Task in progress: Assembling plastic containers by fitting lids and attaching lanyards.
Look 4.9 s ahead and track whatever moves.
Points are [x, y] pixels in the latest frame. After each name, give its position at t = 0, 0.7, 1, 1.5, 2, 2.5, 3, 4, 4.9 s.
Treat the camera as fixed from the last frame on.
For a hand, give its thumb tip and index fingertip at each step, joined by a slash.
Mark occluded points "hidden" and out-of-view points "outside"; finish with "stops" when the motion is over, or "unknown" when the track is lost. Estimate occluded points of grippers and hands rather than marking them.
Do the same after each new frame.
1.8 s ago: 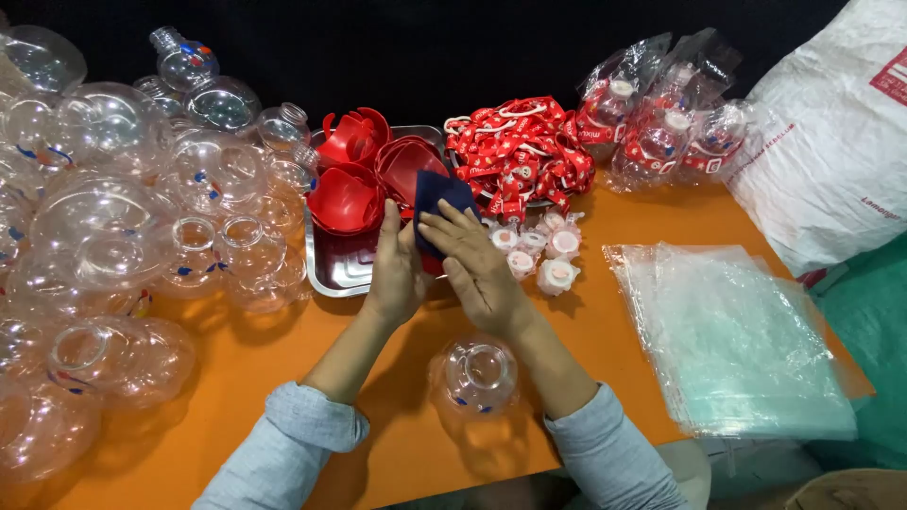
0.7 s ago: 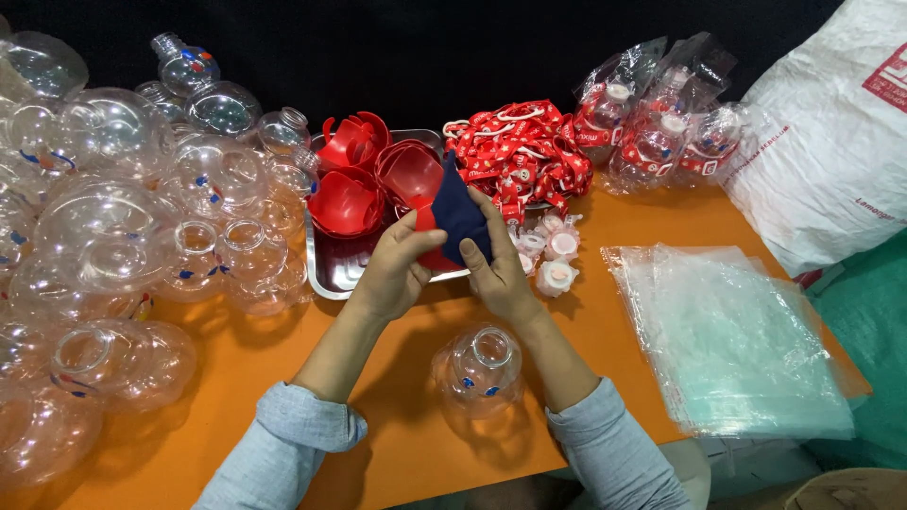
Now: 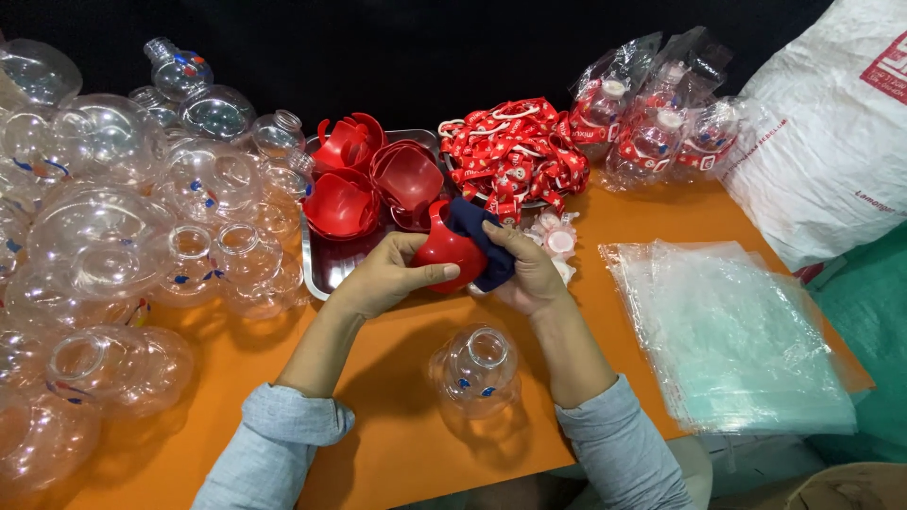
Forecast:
red plastic helmet-shaped cover: [451, 252] [447, 241] [435, 264] [453, 278] [463, 241] [460, 244] [457, 234] [454, 245] [443, 228]
navy blue cloth: [482, 241] [510, 215] [457, 247] [478, 259] [516, 227] [485, 244] [486, 253] [463, 292] [449, 268]
left hand: [465, 274]/[470, 253] [462, 271]/[474, 250] [447, 285]/[465, 260] [449, 298]/[465, 285] [471, 278]/[476, 254] [483, 267]/[487, 237] [455, 234]/[458, 206] [456, 215]/[478, 220] [430, 195]/[467, 216]
right hand: [477, 221]/[463, 221] [544, 186]/[511, 185] [449, 255]/[448, 245] [481, 222]/[480, 255] [565, 197]/[535, 203] [505, 209]/[495, 251] [506, 195]/[482, 224] [453, 252]/[457, 249] [461, 273]/[441, 268]

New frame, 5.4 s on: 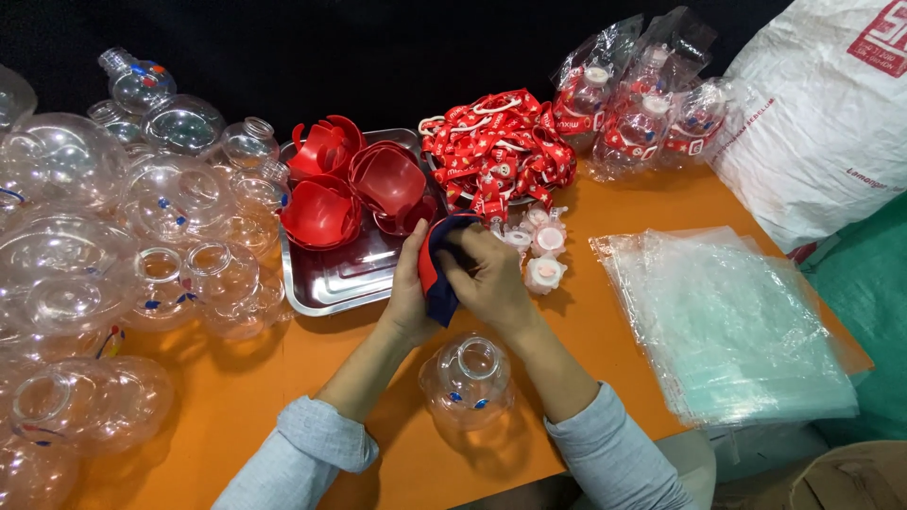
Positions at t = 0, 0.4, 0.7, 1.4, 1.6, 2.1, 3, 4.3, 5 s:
red plastic helmet-shaped cover: [427, 262] [419, 257] [408, 230] [428, 222] [430, 222] [412, 246] [446, 310] [462, 284] [462, 262]
navy blue cloth: [442, 272] [449, 270] [438, 266] [443, 247] [442, 247] [439, 207] [451, 270] [497, 251] [510, 244]
left hand: [425, 216]/[464, 237] [410, 218]/[448, 239] [423, 222]/[407, 237] [414, 221]/[435, 221] [421, 210]/[457, 217] [380, 193]/[463, 226] [456, 316]/[432, 319] [427, 298]/[467, 282] [444, 285]/[476, 263]
right hand: [441, 255]/[436, 240] [441, 256]/[432, 247] [436, 253]/[444, 248] [459, 240]/[449, 198] [460, 239]/[444, 202] [420, 261]/[407, 220] [440, 246]/[446, 266] [501, 211]/[486, 236] [512, 210]/[502, 217]

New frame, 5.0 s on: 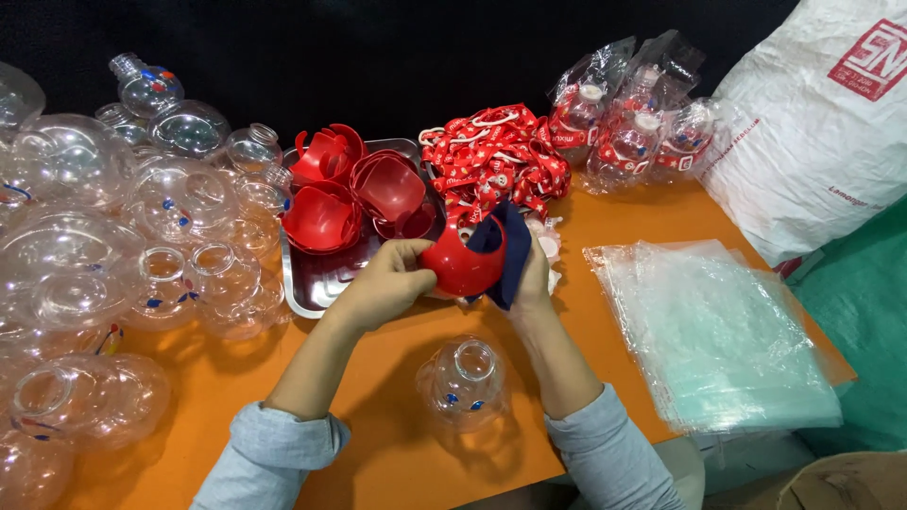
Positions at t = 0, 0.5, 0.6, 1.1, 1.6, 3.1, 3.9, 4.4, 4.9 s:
red plastic helmet-shaped cover: [462, 264] [460, 260] [460, 257] [431, 256] [422, 271] [431, 280] [433, 235] [430, 231] [424, 231]
navy blue cloth: [509, 248] [482, 283] [476, 291] [442, 294] [437, 276] [446, 274] [489, 221] [488, 219] [463, 223]
left hand: [445, 286]/[476, 265] [471, 266]/[464, 223] [481, 258]/[457, 223] [442, 228]/[447, 230] [424, 230]/[450, 252] [439, 239]/[468, 251] [424, 209]/[435, 214] [438, 218]/[445, 228] [410, 218]/[431, 251]
right hand: [511, 216]/[501, 222] [459, 245]/[457, 223] [451, 259]/[455, 229] [432, 264]/[422, 269] [435, 273]/[435, 268] [442, 279]/[441, 262] [456, 226]/[458, 236] [480, 222]/[482, 211] [461, 249]/[455, 227]

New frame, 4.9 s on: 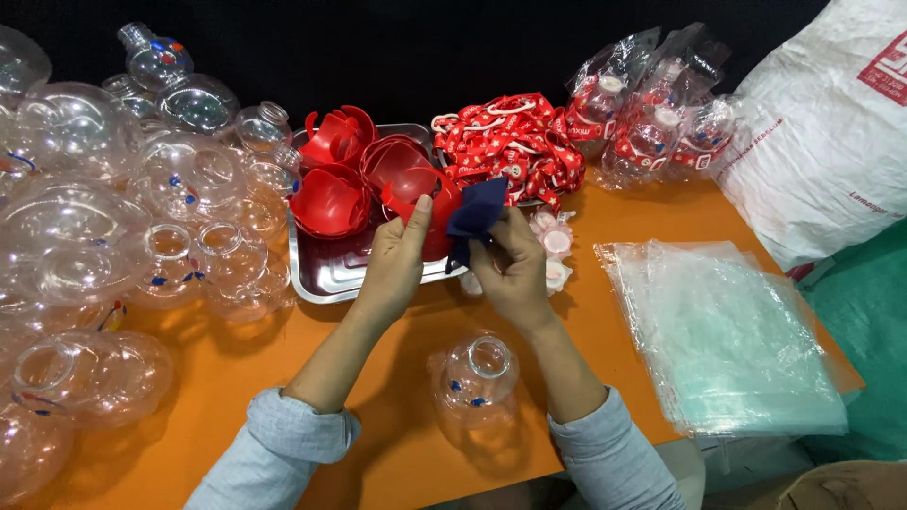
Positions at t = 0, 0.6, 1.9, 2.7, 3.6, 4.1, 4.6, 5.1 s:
red plastic helmet-shaped cover: [434, 222] hidden hidden [435, 245] [449, 303] [462, 280] [443, 273] [431, 281]
navy blue cloth: [475, 215] [442, 227] [454, 217] [471, 242] [446, 245] [499, 236] [495, 221] [428, 241]
left hand: [420, 209]/[440, 243] [408, 193]/[459, 192] [400, 200]/[488, 221] [421, 222]/[451, 251] [420, 213]/[439, 266] [429, 208]/[432, 273] [405, 194]/[420, 258] [385, 204]/[425, 239]
right hand: [472, 243]/[467, 219] [443, 257]/[433, 213] [455, 250]/[479, 187] [466, 233]/[465, 255] [447, 264]/[448, 237] [506, 210]/[498, 209] [510, 222]/[522, 212] [431, 281]/[424, 253]

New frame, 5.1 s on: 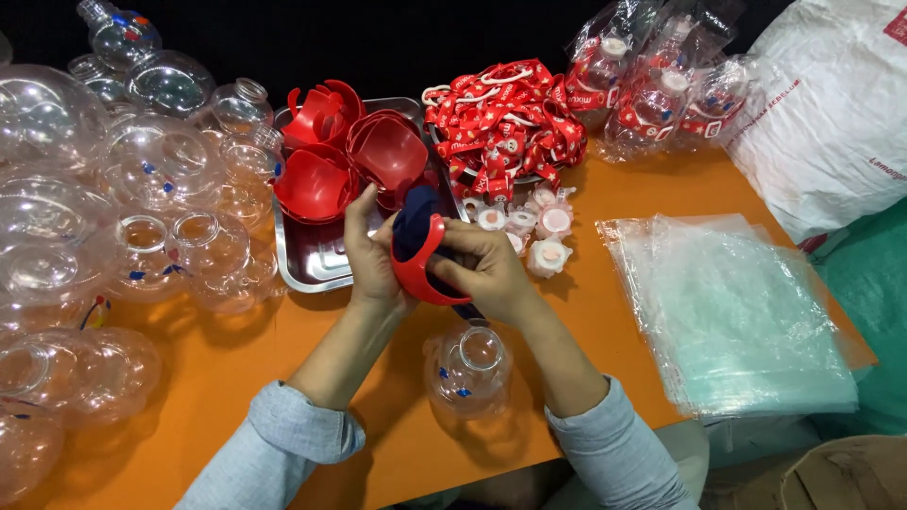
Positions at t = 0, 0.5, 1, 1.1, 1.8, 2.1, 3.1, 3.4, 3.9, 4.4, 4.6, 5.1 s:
red plastic helmet-shaped cover: [422, 266] [424, 249] [432, 236] [419, 234] [427, 241] [422, 240] [446, 270] [437, 216] [452, 209] [448, 204] [447, 201] [457, 229]
navy blue cloth: [417, 224] [396, 206] [448, 222] [439, 237] [441, 241] [427, 236] [451, 223] [475, 209] [488, 200] [488, 199] [485, 201] [482, 171]
left hand: [369, 185]/[415, 221] [368, 180]/[418, 199] [415, 182]/[442, 193] [408, 176]/[435, 186] [422, 202]/[459, 224] [421, 191]/[448, 227] [432, 198]/[465, 209] [443, 214]/[427, 177] [476, 232]/[435, 165] [472, 228]/[436, 158] [466, 225]/[431, 157] [435, 204]/[458, 192]
right hand: [422, 266]/[414, 236] [412, 282]/[407, 271] [452, 283]/[426, 246] [465, 281]/[426, 262] [440, 238]/[454, 235] [427, 252]/[423, 223] [456, 232]/[447, 225] [482, 203]/[465, 191] [487, 201]/[484, 196] [491, 201]/[482, 193] [494, 197]/[481, 191] [453, 205]/[455, 220]

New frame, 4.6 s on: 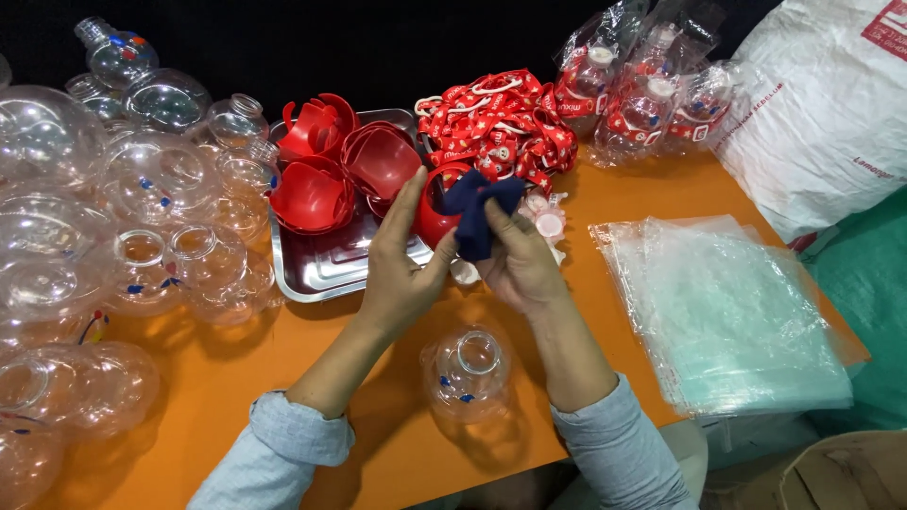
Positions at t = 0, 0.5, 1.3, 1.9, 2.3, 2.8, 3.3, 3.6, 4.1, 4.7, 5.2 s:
red plastic helmet-shaped cover: [441, 210] [452, 237] [443, 230] [438, 240] [458, 260] [453, 262] [444, 240] [440, 241] [443, 223] [444, 210] [436, 219]
navy blue cloth: [479, 208] [475, 180] [490, 201] [468, 231] [472, 211] [475, 211] [486, 219] [492, 214] [486, 232] [480, 222] [492, 195]
left hand: [459, 232]/[424, 167] [429, 212]/[452, 200] [416, 197]/[444, 199] [434, 197]/[468, 207] [434, 202]/[471, 214] [439, 199]/[473, 212] [435, 191]/[463, 210] [419, 180]/[464, 201] [431, 203]/[436, 185] [461, 242]/[436, 172] [408, 192]/[433, 174]
right hand: [487, 204]/[474, 199] [448, 213]/[449, 228] [493, 232]/[493, 206] [455, 234]/[464, 221] [463, 219]/[459, 210] [472, 213]/[476, 205] [500, 201]/[487, 214] [477, 211]/[470, 211] [485, 203]/[479, 207] [498, 201]/[490, 201] [506, 195]/[522, 184]

